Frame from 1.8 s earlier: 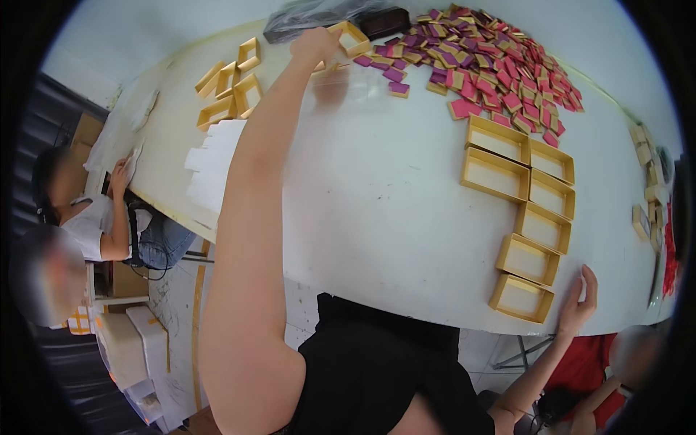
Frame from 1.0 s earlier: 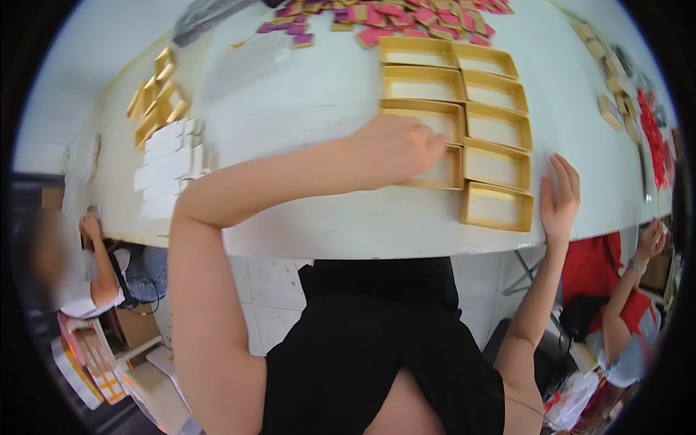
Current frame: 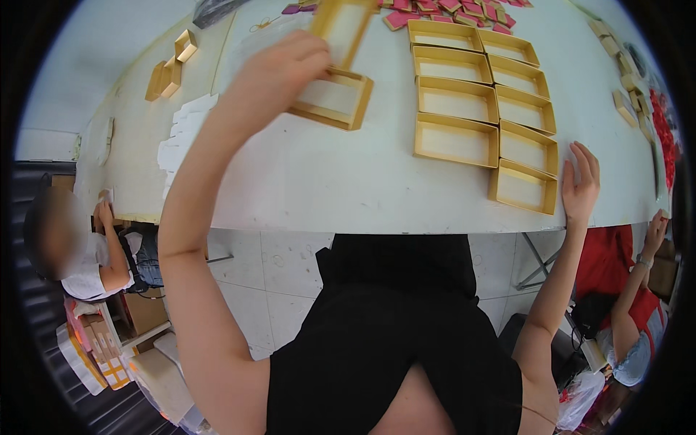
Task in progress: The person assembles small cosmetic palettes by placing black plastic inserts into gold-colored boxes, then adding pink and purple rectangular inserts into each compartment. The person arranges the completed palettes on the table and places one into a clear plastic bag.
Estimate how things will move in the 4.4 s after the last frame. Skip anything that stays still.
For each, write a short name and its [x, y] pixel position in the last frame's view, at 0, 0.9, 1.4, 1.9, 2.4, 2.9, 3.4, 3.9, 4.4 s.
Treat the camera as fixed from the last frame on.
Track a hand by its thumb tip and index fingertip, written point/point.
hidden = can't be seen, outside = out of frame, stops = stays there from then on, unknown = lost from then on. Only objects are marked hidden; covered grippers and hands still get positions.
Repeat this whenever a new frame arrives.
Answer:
gold box: [332, 99] [456, 190] stops
gold box: [343, 27] [369, 48] [369, 48] [369, 48] [369, 48] [369, 48] [342, 62] [352, 56] [336, 57]
gold box: [185, 46] [185, 46] [185, 46] [185, 48] [268, 30] [353, 91] [353, 91] [358, 89] [371, 98]
gold box: [171, 78] [171, 78] [173, 85] [175, 76] [246, 83] [323, 145] [323, 145] [346, 139] [360, 135]
gold box: [155, 80] [155, 80] [158, 77] [156, 76] [255, 125] [365, 182] stops
left hand: [309, 72]/[322, 64] [452, 151]/[450, 125] [167, 83]/[154, 80] [177, 58]/[173, 67] [232, 123]/[231, 107] [364, 77]/[339, 56] [340, 49]/[359, 34] [324, 87]/[322, 54] [299, 18]/outside
right hand: [573, 161]/[573, 144] [568, 162]/[568, 145] [575, 168]/[575, 156] [580, 176]/[580, 166] [573, 165]/[571, 155] [567, 159]/[564, 150] [566, 161]/[564, 151] [555, 85]/[537, 64] [520, 11]/outside

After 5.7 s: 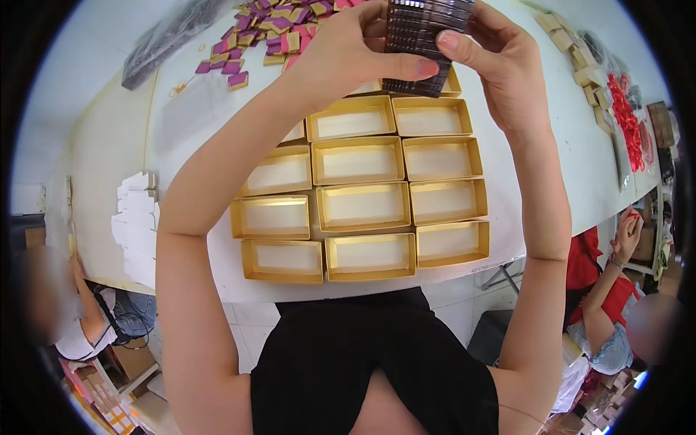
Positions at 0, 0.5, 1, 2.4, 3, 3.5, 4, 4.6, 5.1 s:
gold box: [432, 116] [432, 116] [432, 116] [432, 116] [436, 125] [434, 129] [439, 127] [445, 118] [446, 106]
stack of black plastic inserts: [424, 41] [363, 38] [365, 41] [372, 67] [373, 68] [373, 69] [379, 90] [399, 94] [413, 88]
black plastic insert: hidden [408, 78] [408, 74] [437, 105] stops
black plastic insert: hidden hidden hidden [432, 116] [434, 119] [432, 125] [439, 121] [445, 115] [446, 99]
left hand: [422, 67]/[416, 31] [378, 28]/[376, 36] [379, 29]/[380, 36] [389, 53]/[392, 68] unknown
right hand: [437, 31]/outside [417, 89]/[397, 64] [411, 85]/[393, 69] [455, 131]/[435, 106] [433, 135]/[424, 100] [421, 118]/[418, 100] [471, 108]/[468, 96] [469, 105]/[462, 97] [453, 90]/[464, 76]

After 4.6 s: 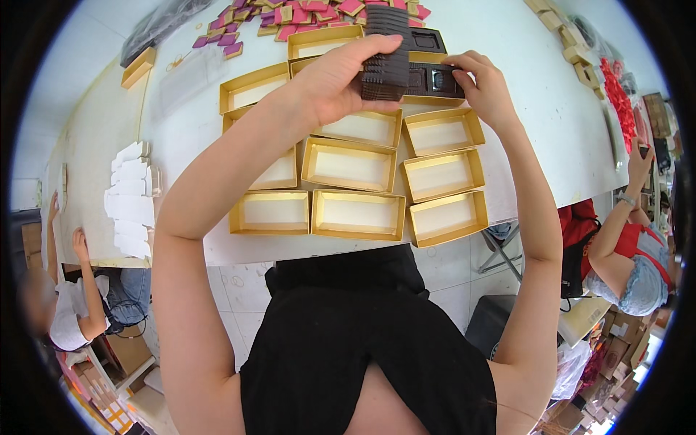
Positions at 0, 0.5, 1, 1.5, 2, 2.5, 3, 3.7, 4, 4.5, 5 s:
stack of black plastic inserts: [385, 52] [397, 46] [428, 94] [384, 98] [421, 96] [430, 79] [423, 133] [381, 119] [391, 123] [378, 109] [387, 112]
black plastic insert: hidden hidden hidden [457, 126] [438, 132] [474, 113] [466, 117] [454, 123] stops
black plastic insert: hidden hidden hidden hidden hidden hidden [464, 169] [457, 171] [435, 170] [436, 157] [446, 159]
left hand: [394, 37]/[398, 53] [404, 31]/[406, 46] [423, 42]/[440, 82] [381, 64]/[405, 101] [419, 65]/[432, 97] [432, 61]/[437, 79] [422, 96]/[439, 113] [382, 94]/[401, 117] [389, 97]/[407, 121] [374, 88]/[393, 106] [386, 94]/[398, 108]
right hand: [455, 69]/[448, 63] [439, 57]/[450, 45] [444, 135]/[458, 52] [470, 141]/[461, 98] [437, 139]/[432, 103] [438, 128]/[440, 84] [481, 168]/[485, 139] [473, 173]/[455, 136] [444, 181]/[434, 144] [453, 161]/[438, 131] [484, 158]/[480, 147]

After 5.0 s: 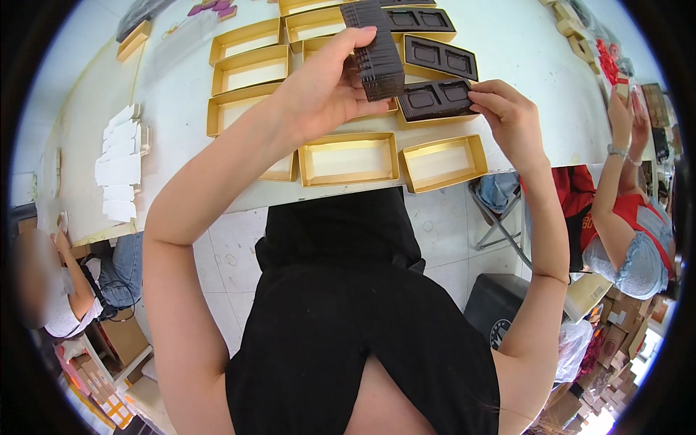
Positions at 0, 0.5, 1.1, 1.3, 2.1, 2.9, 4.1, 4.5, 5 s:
gold box: [443, 163] [443, 163] [443, 163] [443, 163] [443, 163] [435, 133] [385, 132] stops
stack of black plastic inserts: [374, 50] [390, 48] [435, 132] [372, 174] [380, 135] [386, 131] [394, 123] [374, 151] [212, 80]
black plastic insert: hidden hidden [487, 157] [465, 165] [439, 137] [436, 123] [388, 130] stops
left hand: [372, 28]/[386, 51] [387, 33]/[398, 46] [435, 109]/[440, 131] [366, 153]/[404, 160] [360, 121]/[405, 133] [374, 112]/[408, 126] [368, 105]/[412, 124] [340, 180]/[347, 151] [211, 100]/[222, 82]
right hand: [477, 106]/[472, 94] [457, 109]/[453, 62] [486, 168]/[488, 147] [483, 182]/[466, 134] [451, 157]/[443, 108] [478, 140]/[464, 122] [430, 182]/[438, 118] [377, 185]/[366, 142] [356, 160]/[336, 97]

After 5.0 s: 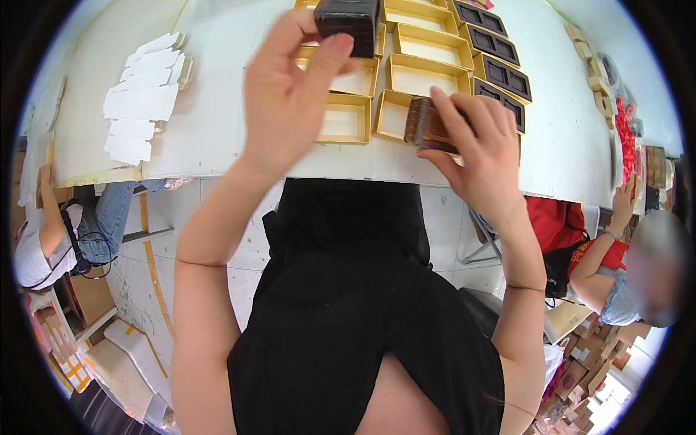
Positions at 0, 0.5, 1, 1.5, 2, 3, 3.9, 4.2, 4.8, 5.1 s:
gold box: [402, 117] [412, 121] [411, 126] [416, 131] stops
stack of black plastic inserts: [348, 24] [377, 53] [383, 58] [356, 2] [404, 12] [430, 18] outside outside [406, 12] [418, 14]
black plastic insert: [440, 126] [406, 116] [410, 123] [417, 129] stops
black plastic insert: hidden hidden hidden [480, 50] [422, 78] [429, 85] stops
left hand: [344, 42]/[351, 31] [364, 78]/[376, 65] [372, 85]/[383, 71] outside [370, 7]/[383, 8] [404, 12]/[413, 8] outside outside [378, 27]/outside [386, 33]/[403, 11]
right hand: [431, 154]/[441, 91] [387, 142]/[399, 81] [409, 155]/[414, 104] [479, 81]/[488, 30] [414, 95]/[403, 59] [457, 56]/[471, 3] [424, 58]/[426, 26] [465, 14]/outside [422, 22]/outside [447, 31]/[441, 20]

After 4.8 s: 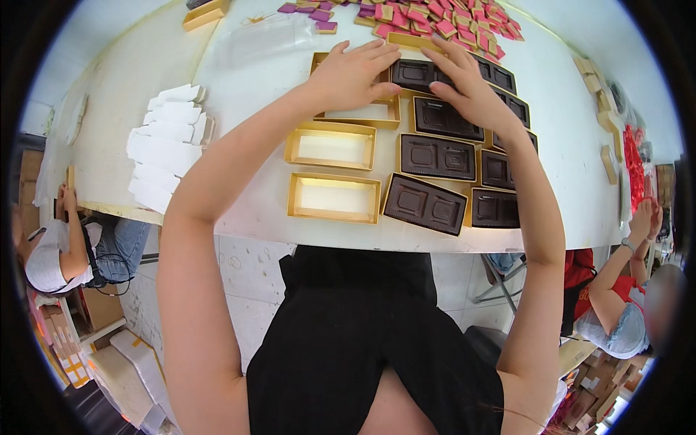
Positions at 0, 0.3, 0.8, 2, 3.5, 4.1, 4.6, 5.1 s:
stack of black plastic inserts: [419, 75] [430, 77] [424, 80] [430, 84] stops
stack of black plastic inserts: hidden hidden hidden hidden outside [358, 4] [361, 18] [359, 20]
black plastic insert: hidden hidden hidden hidden hidden [455, 30] [421, 53] [418, 49]
left hand: [392, 89]/[398, 49] [400, 96]/[416, 71] [395, 94]/[408, 73] outside outside outside outside/[375, 1] outside/[372, 4]
right hand: [435, 84]/[425, 54] [459, 92]/[453, 81] [453, 101]/[446, 76] outside outside [452, 1]/[443, 8] [427, 69]/[423, 33] [428, 65]/[424, 29]

